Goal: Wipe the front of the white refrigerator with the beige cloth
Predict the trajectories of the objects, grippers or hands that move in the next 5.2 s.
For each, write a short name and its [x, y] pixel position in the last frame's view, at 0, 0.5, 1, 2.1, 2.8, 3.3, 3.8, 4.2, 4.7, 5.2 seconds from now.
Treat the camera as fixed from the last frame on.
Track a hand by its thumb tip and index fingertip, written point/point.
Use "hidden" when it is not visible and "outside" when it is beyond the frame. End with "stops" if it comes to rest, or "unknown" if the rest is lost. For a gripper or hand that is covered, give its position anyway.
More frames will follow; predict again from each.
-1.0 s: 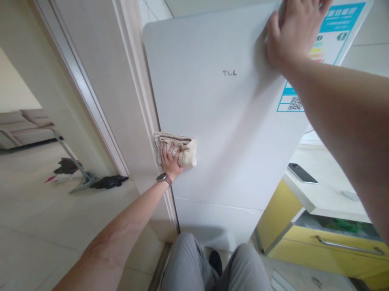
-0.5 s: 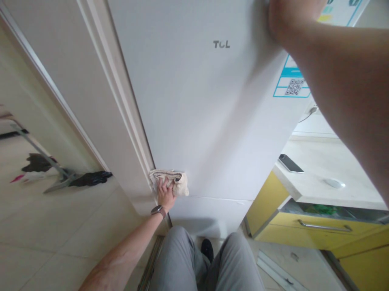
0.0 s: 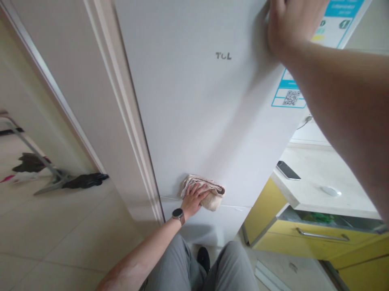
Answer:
beige folded cloth: [203, 192] [196, 127] outside outside outside outside [194, 42] [193, 49] [191, 64] [191, 80]
left hand: [199, 201]/[210, 191] [195, 142]/[205, 120] [212, 6]/outside [219, 5]/outside [217, 15]/outside [217, 41]/outside [210, 76]/[209, 29] [208, 84]/[206, 40] [208, 94]/[203, 58] [209, 107]/[201, 76]

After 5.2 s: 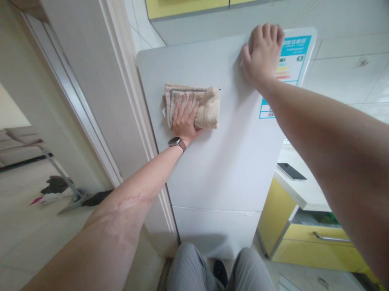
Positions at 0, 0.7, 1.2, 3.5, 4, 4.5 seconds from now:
beige folded cloth: [192, 106] [192, 117] [194, 127] [221, 207] [245, 197] [212, 105]
left hand: [208, 124]/[199, 101] [206, 133]/[200, 113] [205, 140]/[201, 123] [221, 211]/[230, 212] [249, 200]/[256, 201] [212, 117]/[219, 99]

